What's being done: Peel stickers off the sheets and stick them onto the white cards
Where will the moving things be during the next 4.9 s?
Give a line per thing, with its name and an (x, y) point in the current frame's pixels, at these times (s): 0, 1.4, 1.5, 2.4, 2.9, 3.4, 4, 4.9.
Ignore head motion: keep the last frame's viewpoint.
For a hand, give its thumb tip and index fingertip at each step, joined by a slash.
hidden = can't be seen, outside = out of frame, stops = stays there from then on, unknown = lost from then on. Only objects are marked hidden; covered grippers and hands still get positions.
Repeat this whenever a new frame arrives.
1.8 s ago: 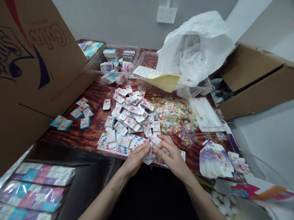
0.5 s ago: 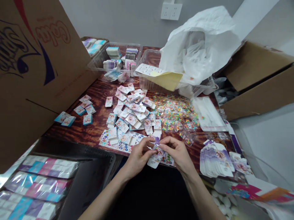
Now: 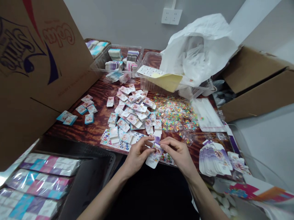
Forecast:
white and purple printed card: (154, 155) (134, 116) stops
white and purple printed card: hidden (150, 145) (151, 146) (155, 150) (151, 148) (149, 148) (152, 151) (152, 151)
left hand: (155, 149)/(154, 140) (145, 137)/(149, 134) (148, 136)/(154, 137) (153, 144)/(158, 144) (150, 144)/(151, 140) (146, 144)/(149, 137) (152, 145)/(150, 134) (152, 147)/(154, 136)
right hand: (161, 144)/(159, 148) (157, 138)/(158, 140) (157, 138)/(158, 140) (159, 135)/(161, 138) (153, 141)/(155, 146) (152, 141)/(154, 138) (156, 142)/(156, 142) (158, 143)/(159, 145)

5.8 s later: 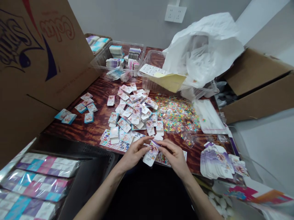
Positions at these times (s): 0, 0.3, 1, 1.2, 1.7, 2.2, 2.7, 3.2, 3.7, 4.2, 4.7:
white and purple printed card: (152, 153) (151, 146) (139, 104) stops
white and purple printed card: hidden hidden (153, 148) (155, 148) (151, 155) (153, 154) (157, 150) (159, 150) (156, 151) (155, 152) (157, 129)
left hand: (151, 148)/(154, 139) (148, 137)/(151, 132) (143, 116)/(144, 107) (155, 140)/(159, 139) (154, 148)/(160, 149) (154, 144)/(161, 154) (157, 142)/(155, 138) (157, 146)/(157, 141) (156, 149)/(156, 139) (154, 147)/(155, 137) (141, 124)/(141, 119)
right hand: (159, 148)/(155, 144) (161, 142)/(157, 141) (158, 143)/(157, 144) (158, 142)/(159, 145) (156, 149)/(159, 151) (158, 149)/(161, 155) (161, 142)/(161, 141) (162, 140)/(162, 132) (160, 141)/(161, 143) (161, 144)/(157, 143) (163, 119)/(160, 119)

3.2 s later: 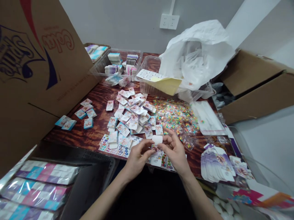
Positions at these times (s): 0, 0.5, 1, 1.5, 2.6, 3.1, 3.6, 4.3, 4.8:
white and purple printed card: (157, 154) (154, 155) (153, 156) (155, 132) (145, 134) (149, 132) (153, 130) stops
left hand: (155, 150)/(154, 144) (154, 152)/(154, 142) (152, 151)/(153, 141) (138, 128)/(138, 123) (143, 133)/(142, 124) (140, 121)/(134, 107) (147, 144)/(151, 140) (151, 144)/(156, 148) (153, 147)/(155, 146)
right hand: (159, 143)/(159, 135) (158, 144)/(159, 146) (158, 148)/(155, 146) (160, 123)/(157, 123) (155, 128)/(152, 125) (160, 138)/(158, 136) (155, 145)/(157, 147) (154, 151)/(158, 151) (155, 149)/(159, 149)

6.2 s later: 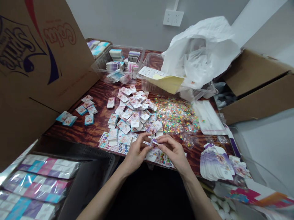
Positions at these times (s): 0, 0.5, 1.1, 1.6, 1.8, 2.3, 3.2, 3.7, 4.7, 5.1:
left hand: (153, 146)/(151, 136) (153, 149)/(154, 139) (153, 151)/(156, 143) (152, 151)/(154, 141) (153, 152)/(156, 143) (153, 154)/(156, 143) (152, 153)/(157, 144) (152, 151)/(154, 147) (155, 152)/(158, 154) (154, 153)/(156, 153)
right hand: (159, 144)/(158, 144) (159, 142)/(159, 144) (159, 147)/(161, 149) (161, 152)/(158, 151) (162, 152)/(160, 154) (161, 151)/(163, 155) (160, 149)/(163, 153) (161, 146)/(163, 149) (159, 148)/(161, 151) (158, 149)/(161, 154)

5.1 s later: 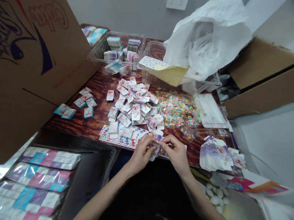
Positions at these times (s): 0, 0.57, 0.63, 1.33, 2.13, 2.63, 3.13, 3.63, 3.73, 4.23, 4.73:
white and purple printed card: (155, 148) (155, 148) (155, 148) (153, 171) (155, 143) (135, 89) hidden hidden hidden hidden hidden
white and purple printed card: hidden hidden hidden (153, 141) (153, 140) (152, 140) (154, 142) (160, 138) (158, 137) (156, 140) (154, 144)
left hand: (155, 146)/(157, 145) (156, 145)/(155, 142) (156, 145)/(154, 142) (155, 163)/(161, 163) (156, 133)/(160, 131) (141, 105)/(138, 95) (155, 131)/(161, 138) (159, 134)/(157, 134) (157, 134)/(155, 129) (156, 136)/(153, 129) (156, 142)/(155, 131)
right hand: (160, 141)/(162, 146) (160, 142)/(163, 148) (159, 143)/(161, 149) (164, 162)/(166, 166) (165, 135)/(159, 130) (154, 140)/(155, 134) (160, 136)/(161, 139) (163, 132)/(165, 129) (162, 132)/(163, 131) (160, 132)/(160, 125) (158, 134)/(161, 135)

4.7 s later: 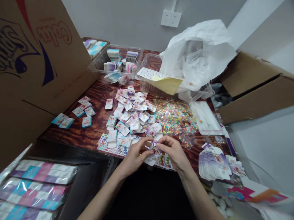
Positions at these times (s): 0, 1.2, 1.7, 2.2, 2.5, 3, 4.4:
white and purple printed card: (153, 155) (152, 158) (152, 157) (151, 152) (140, 114) (146, 115) (146, 115)
white and purple printed card: hidden hidden hidden hidden (149, 149) (151, 149) (154, 158)
left hand: (154, 152)/(153, 141) (153, 152)/(153, 143) (152, 152)/(155, 142) (150, 141)/(153, 137) (143, 122)/(143, 109) (148, 142)/(151, 139) (154, 150)/(152, 140)
right hand: (156, 144)/(159, 145) (162, 149)/(158, 148) (161, 149)/(156, 147) (160, 146)/(157, 143) (153, 149)/(155, 141) (159, 144)/(158, 146) (159, 150)/(157, 148)

